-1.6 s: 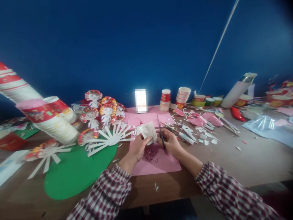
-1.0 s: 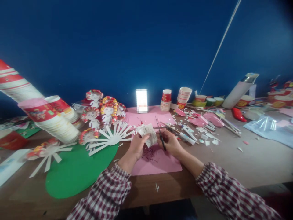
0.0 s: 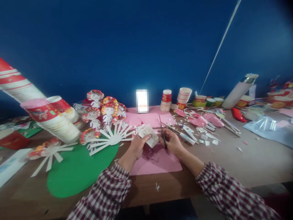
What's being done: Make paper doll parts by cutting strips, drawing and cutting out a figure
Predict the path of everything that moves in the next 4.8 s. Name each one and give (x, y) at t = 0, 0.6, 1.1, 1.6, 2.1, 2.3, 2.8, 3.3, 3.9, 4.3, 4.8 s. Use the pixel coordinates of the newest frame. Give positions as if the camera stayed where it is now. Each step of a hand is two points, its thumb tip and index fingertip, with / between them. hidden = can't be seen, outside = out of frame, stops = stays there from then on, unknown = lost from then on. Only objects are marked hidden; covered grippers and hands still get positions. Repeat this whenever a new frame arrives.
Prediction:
folded white paper with a drawn figure: (148, 134) (146, 132) (140, 129) (141, 130) stops
black-handled scissors: (163, 134) (162, 134) (156, 142) stops
left hand: (154, 134)/(152, 132) (148, 130)/(147, 129) (142, 127)/(139, 129) (144, 128)/(142, 129) stops
right hand: (157, 140)/(159, 133) (156, 139)/(157, 133) (153, 148)/(151, 143) (153, 149)/(151, 144) stops

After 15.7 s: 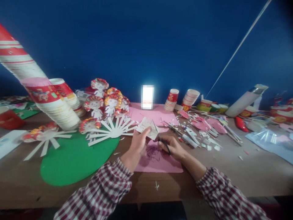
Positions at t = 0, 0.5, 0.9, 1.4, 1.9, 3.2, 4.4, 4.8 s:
right hand: (158, 143)/(155, 143) (157, 143)/(155, 144) (157, 143)/(161, 146) (156, 143)/(161, 146) (156, 143)/(160, 146) (155, 143)/(161, 145) (156, 141)/(158, 144) (156, 141)/(157, 144)

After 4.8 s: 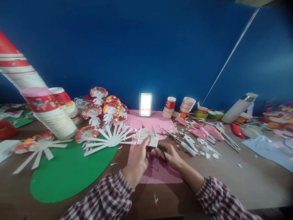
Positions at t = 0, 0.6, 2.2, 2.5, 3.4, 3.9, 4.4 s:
left hand: (152, 136)/(150, 140) (152, 136)/(149, 140) (151, 136)/(148, 139) (151, 136)/(149, 139) (150, 135)/(145, 135) unknown

